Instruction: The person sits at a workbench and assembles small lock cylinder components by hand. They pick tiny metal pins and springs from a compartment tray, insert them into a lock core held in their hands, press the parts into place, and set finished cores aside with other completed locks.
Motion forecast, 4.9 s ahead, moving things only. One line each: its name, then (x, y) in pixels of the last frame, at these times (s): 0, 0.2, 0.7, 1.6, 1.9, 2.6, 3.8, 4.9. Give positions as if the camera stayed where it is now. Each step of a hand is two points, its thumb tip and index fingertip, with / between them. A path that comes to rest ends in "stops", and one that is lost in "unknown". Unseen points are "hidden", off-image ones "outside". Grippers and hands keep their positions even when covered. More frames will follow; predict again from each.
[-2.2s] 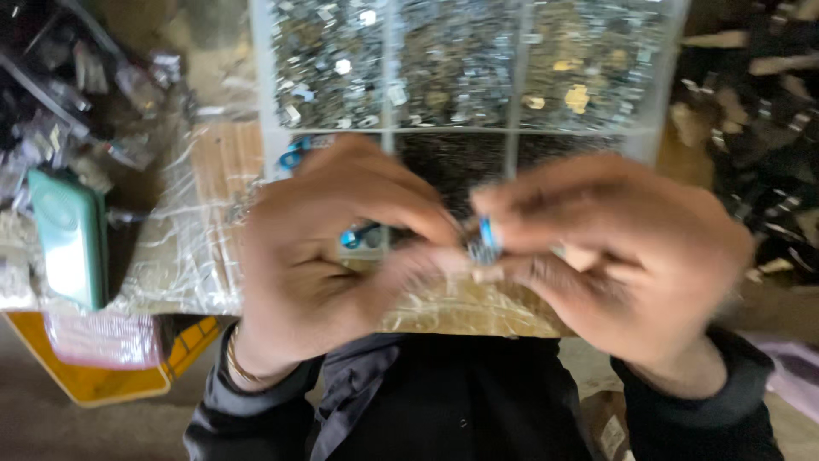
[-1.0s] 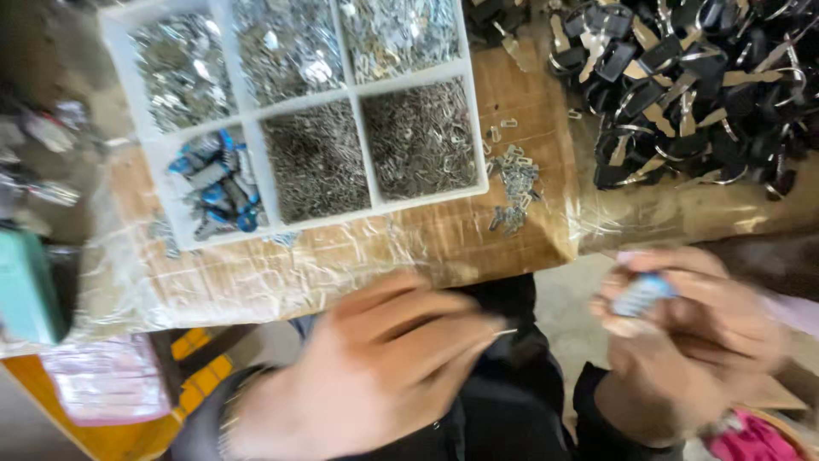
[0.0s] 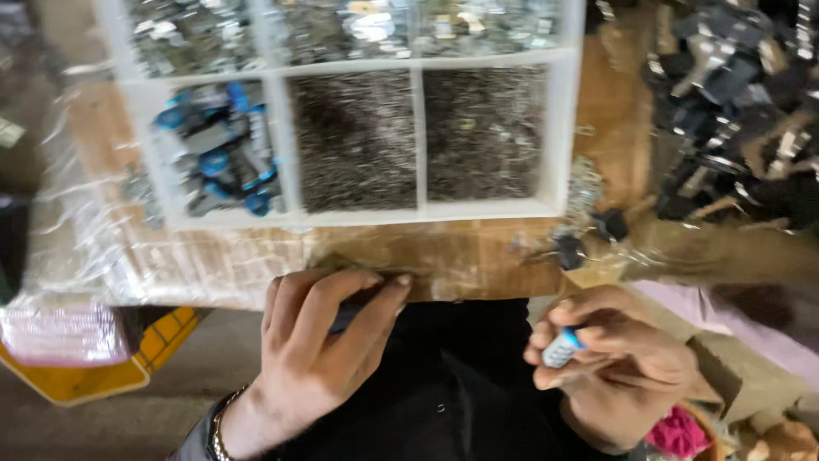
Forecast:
grey lock core with blue cap: (562, 347) (477, 349) (427, 349) (448, 338) (439, 356) (530, 354) (393, 353) (551, 355)
left hand: (376, 306)/(383, 294) (352, 294)/(330, 261) (373, 300)/(349, 245) (432, 348)/(417, 335) (429, 369)/(426, 362) (469, 299)/(487, 262) (293, 307)/(254, 268) (505, 295)/(518, 236)
right hand: (557, 368)/(592, 326) (469, 368)/(489, 321) (425, 370)/(437, 331) (451, 360)/(456, 323) (444, 370)/(447, 342) (520, 384)/(543, 349) (393, 372)/(398, 327) (541, 381)/(561, 342)

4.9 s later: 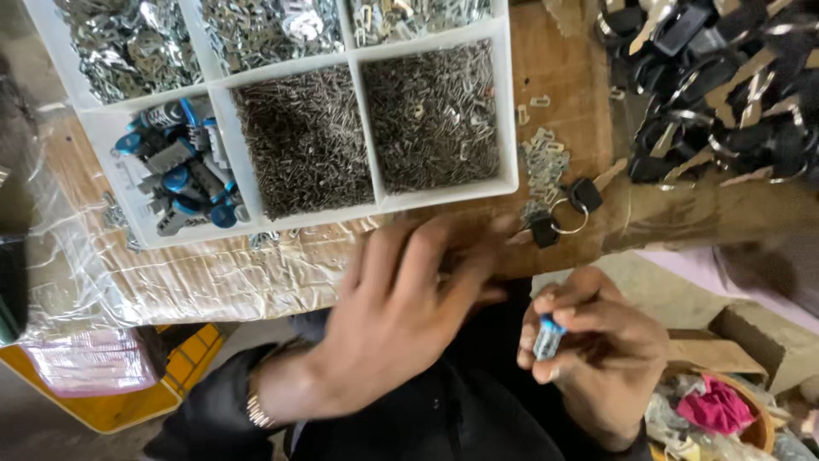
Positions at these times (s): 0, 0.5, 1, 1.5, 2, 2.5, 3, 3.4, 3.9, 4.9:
grey lock core with blue cap: (548, 338) (462, 341) (383, 354) (350, 347) (372, 324) (348, 373) (393, 341) (405, 351) (399, 351) (408, 375)
left hand: (486, 280)/(489, 219) (446, 354)/(436, 346) (304, 352)/(287, 312) (281, 305)/(211, 261) (266, 334)/(244, 336) (341, 391)/(325, 349) (293, 305)/(230, 253) (307, 321)/(271, 272) (300, 310)/(240, 256) (378, 406)/(381, 384)
right hand: (539, 365)/(556, 324) (472, 364)/(471, 318) (392, 380)/(385, 338) (363, 380)/(349, 331) (377, 354)/(371, 299) (374, 385)/(365, 344) (401, 367)/(391, 320) (409, 370)/(404, 325) (399, 372)/(398, 326) (417, 387)/(403, 334)

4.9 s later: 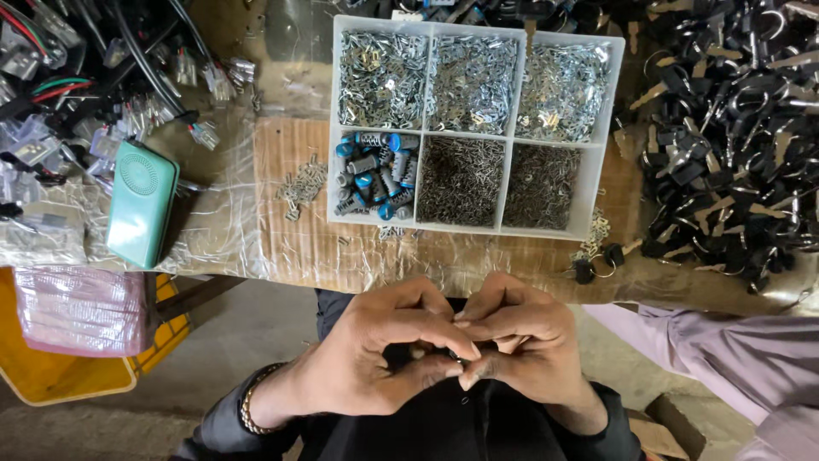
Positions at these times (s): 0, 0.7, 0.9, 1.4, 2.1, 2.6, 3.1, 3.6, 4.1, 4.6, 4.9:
grey lock core with blue cap: (463, 360) (439, 314) (440, 310) (430, 326) (607, 316) (419, 293) (463, 296) (494, 329) hidden hidden hidden
pair of black-headed keys on a ring: (599, 264) (599, 264) (599, 264) (599, 264) (438, 269) (354, 271) (372, 290) (444, 340) hidden hidden hidden
left hand: (452, 372)/(469, 351) (424, 340)/(415, 325) (421, 329)/(412, 317) (422, 339)/(420, 312) (534, 279)/(553, 262) (391, 272)/(380, 265) (416, 282)/(405, 279) (492, 364)/(491, 351) (386, 158)/(386, 132) (373, 170)/(380, 151) (371, 171)/(380, 148)
right hand: (468, 370)/(465, 328) (432, 345)/(448, 303) (432, 339)/(449, 298) (432, 351)/(439, 304) (602, 324)/(622, 316) (429, 290)/(432, 278) (460, 302)/(478, 293) (485, 350)/(507, 335) outside outside (527, 443)/(516, 443)

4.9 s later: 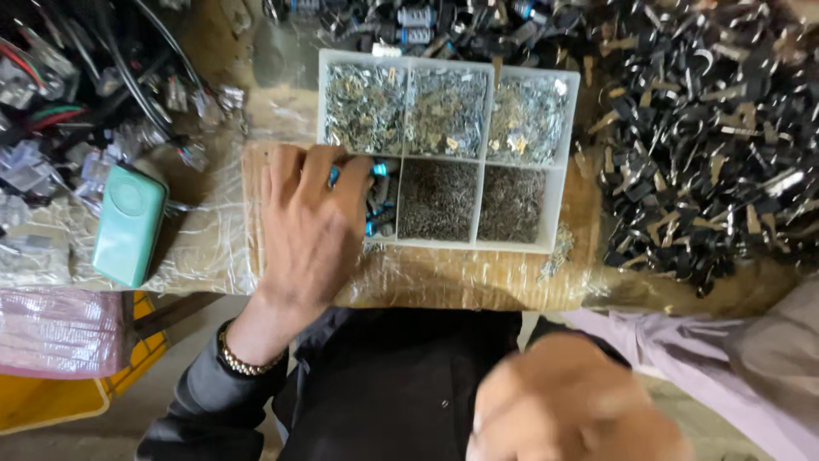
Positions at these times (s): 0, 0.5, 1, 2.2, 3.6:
grey lock core with blue cap: hidden hidden hidden (483, 201) (477, 222)
left hand: (354, 189)/(362, 168) (360, 195)/(362, 168) (391, 188)/(371, 165) (430, 204)/(432, 193) (472, 216)/(463, 206)
right hand: (501, 439)/(491, 439) (484, 217)/(475, 186) (478, 215)/(471, 193) (490, 209)/(497, 180) (472, 234)/(494, 211)

